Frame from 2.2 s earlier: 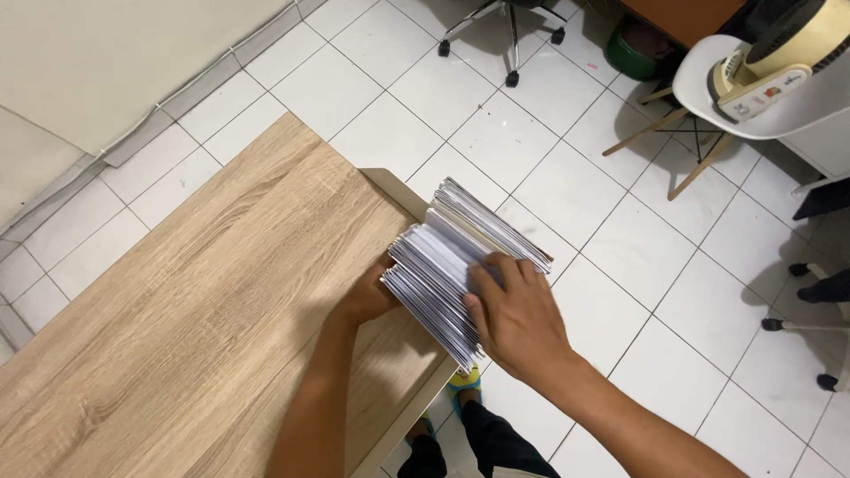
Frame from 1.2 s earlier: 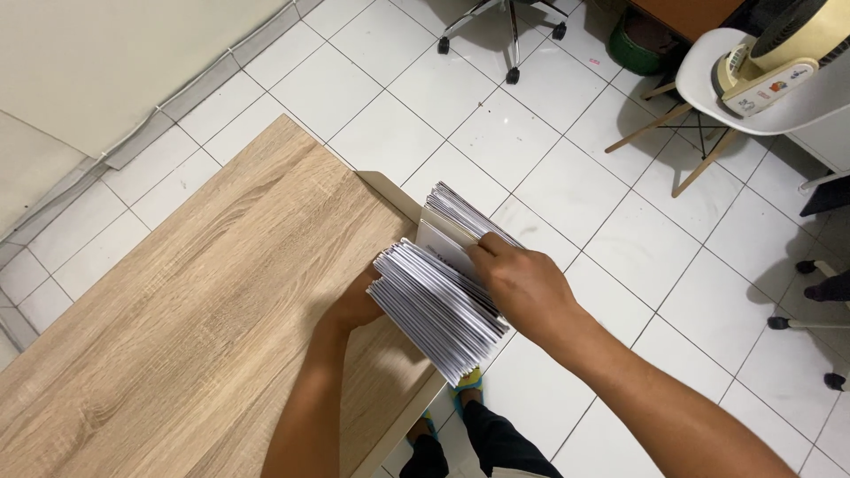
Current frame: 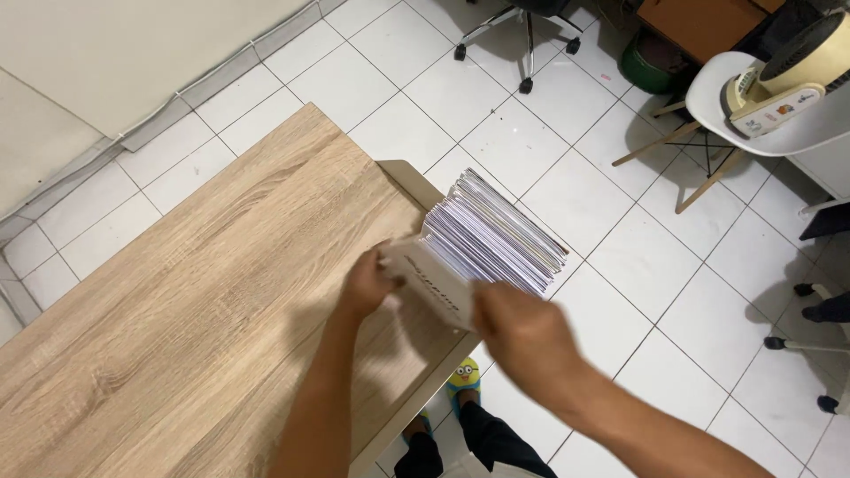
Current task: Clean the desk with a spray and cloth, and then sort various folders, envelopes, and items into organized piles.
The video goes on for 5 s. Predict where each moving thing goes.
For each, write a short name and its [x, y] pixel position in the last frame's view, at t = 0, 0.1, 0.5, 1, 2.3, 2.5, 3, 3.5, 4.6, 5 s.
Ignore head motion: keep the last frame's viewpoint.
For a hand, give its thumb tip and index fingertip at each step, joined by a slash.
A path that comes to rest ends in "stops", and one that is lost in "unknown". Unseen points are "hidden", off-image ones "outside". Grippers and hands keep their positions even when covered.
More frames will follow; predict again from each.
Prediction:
large stack of envelopes and folders: [494, 239] [494, 239] [482, 251] [498, 243] [497, 247] [489, 256] [496, 243] stops
beige envelope with lettering: [428, 280] [423, 287] [448, 303] [453, 296] [434, 305] [425, 314] [454, 292] [442, 296] stops
left hand: [393, 277]/[385, 249] [379, 283]/[370, 252] [438, 300]/[421, 251] [446, 294]/[417, 257] [425, 292]/[408, 281] [416, 295]/[392, 274] [467, 290]/[408, 257] [409, 324]/[384, 306] outside outside
right hand: [478, 311]/[480, 294] [459, 320]/[457, 306] [498, 294]/[534, 258] [477, 347]/[552, 288] [540, 248]/[544, 210] [544, 240]/[547, 203] [533, 241]/[530, 229] [530, 263]/[533, 222] outside outside

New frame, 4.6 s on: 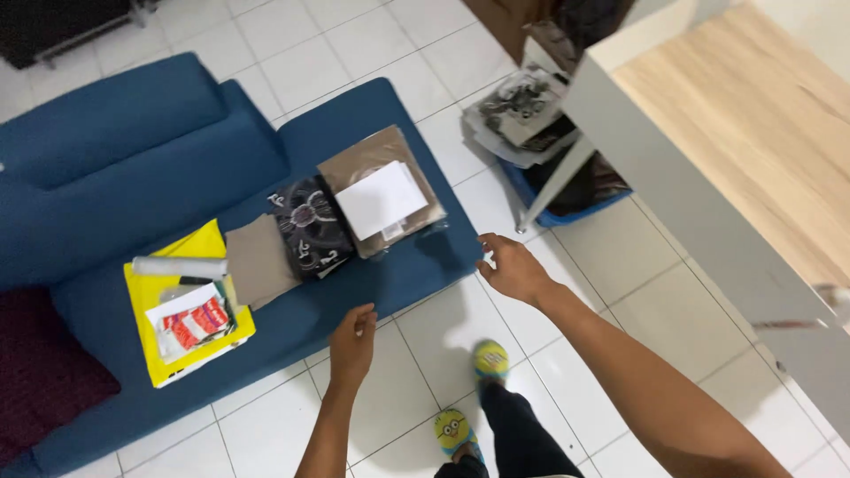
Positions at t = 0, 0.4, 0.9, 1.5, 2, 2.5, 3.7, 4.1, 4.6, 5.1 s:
small bundle of white envelopes: [381, 200] [381, 200] [378, 204] [387, 195] [487, 230] outside outside outside outside outside
left hand: [375, 317]/[375, 307] [358, 268]/[351, 257] [374, 231]/[352, 223] [366, 223]/[349, 222] [438, 240]/[443, 227] [797, 323]/[788, 296] outside outside outside outside
right hand: [481, 265]/[482, 240] [415, 208]/[429, 207] [395, 196]/[409, 186] [407, 178]/[419, 170] [525, 218]/[544, 196] outside outside outside outside outside

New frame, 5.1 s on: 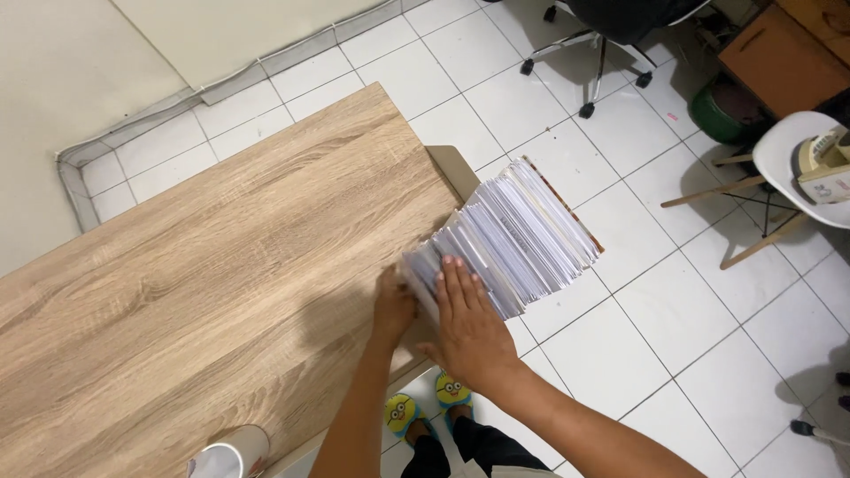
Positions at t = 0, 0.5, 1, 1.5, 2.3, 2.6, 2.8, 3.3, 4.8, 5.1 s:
small bundle of white envelopes: [452, 270] [444, 280] [448, 291] [445, 290] [416, 306] [416, 302] [415, 310] [447, 299] [434, 298] [436, 295]
grey printed envelope: hidden hidden hidden hidden [437, 290] [433, 287] [447, 271] [505, 199] [465, 266] hidden
left hand: [413, 298]/[393, 264] [400, 307]/[378, 273] [418, 309]/[394, 275] [433, 270]/[407, 241] [413, 289]/[403, 259] [409, 278]/[407, 253] [409, 268]/[406, 235] [449, 251]/[431, 232] [413, 270]/[399, 246] [430, 319]/[404, 296]
right hand: [417, 343]/[442, 270] [465, 323]/[455, 285] [498, 288]/[493, 277] [463, 304]/[456, 289] [460, 307]/[458, 283] [445, 314]/[448, 306] [477, 292]/[480, 289] [556, 263]/[564, 270] [481, 298]/[482, 275] [491, 305]/[498, 281]

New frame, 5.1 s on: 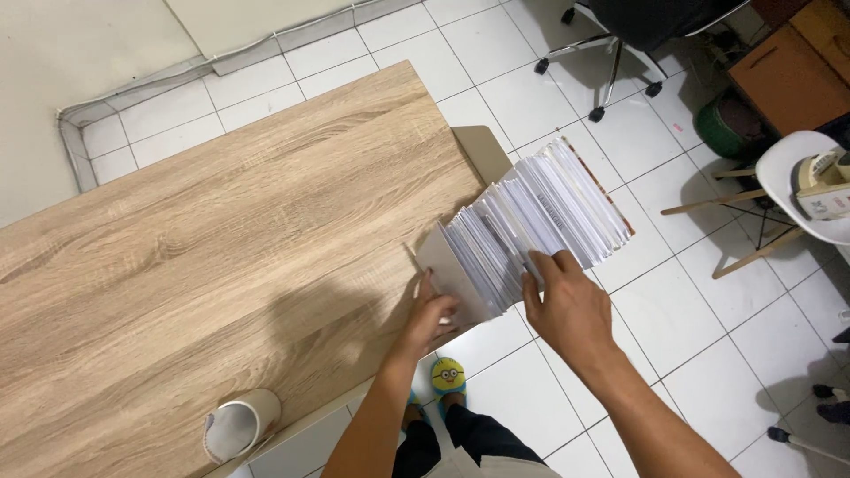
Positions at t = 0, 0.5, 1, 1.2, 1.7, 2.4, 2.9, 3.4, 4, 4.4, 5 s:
left hand: [453, 295]/[424, 272] [453, 299]/[427, 273] [441, 270]/[425, 226] [446, 278]/[422, 228] [452, 302]/[411, 256] outside outside outside outside outside outside
right hand: [528, 276]/[534, 255] [520, 282]/[525, 258] [513, 286]/[514, 261] [517, 287]/[518, 262] [521, 283]/[521, 260] outside outside outside outside outside outside

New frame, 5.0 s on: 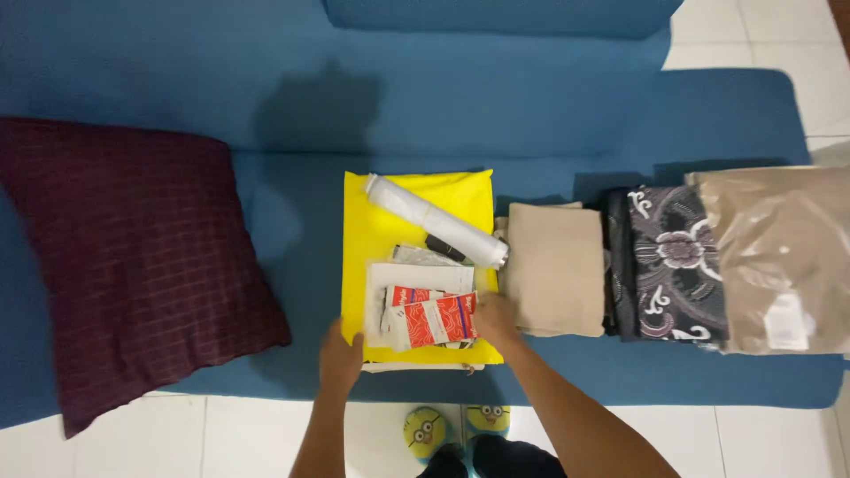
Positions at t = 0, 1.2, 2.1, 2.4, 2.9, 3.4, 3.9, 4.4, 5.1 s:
yellow mailer with packets and papers: [420, 270] [416, 259] outside outside outside outside outside outside outside
roll of white plastic: [436, 220] [435, 201] outside outside outside outside outside outside outside
left hand: [361, 336]/[341, 321] [347, 306]/[347, 295] [775, 451]/[763, 413] outside/[807, 473] outside/[780, 475] outside/[834, 464] outside outside outside
right hand: [480, 304]/[478, 305] [486, 274]/[487, 265] outside outside outside outside outside outside outside

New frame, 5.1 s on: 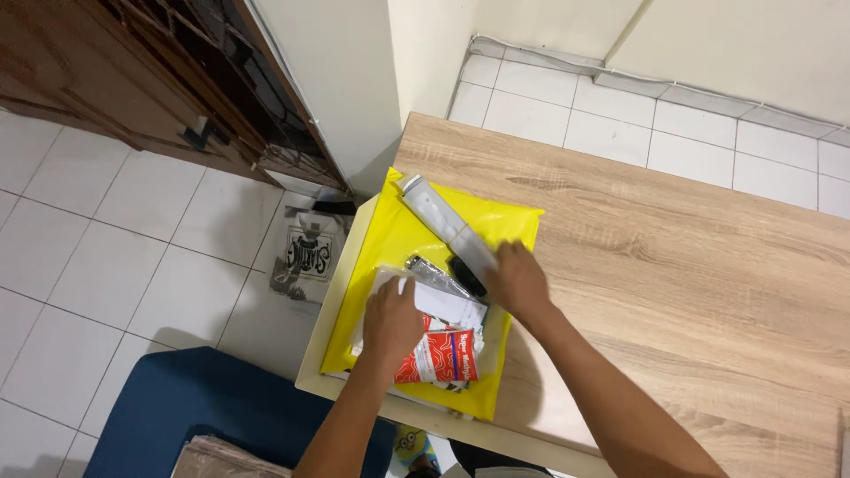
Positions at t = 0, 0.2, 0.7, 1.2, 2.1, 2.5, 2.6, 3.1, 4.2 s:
roll of white plastic: [452, 231] [451, 225] [528, 336] [532, 324] stops
cream cylindrical cup: [666, 459] [666, 459] [666, 459] [666, 459] [774, 470] outside outside outside outside
left hand: [408, 307]/[403, 280] [417, 312]/[415, 279] [406, 312]/[393, 277] [394, 348]/[368, 317] [568, 374]/[575, 340] [668, 387]/[678, 358] [681, 387]/[689, 359] [676, 390]/[679, 364] outside
right hand: [486, 278]/[500, 262] [480, 276]/[490, 240] [522, 363]/[543, 350] [541, 330]/[561, 314] outside/[808, 470] outside outside outside outside

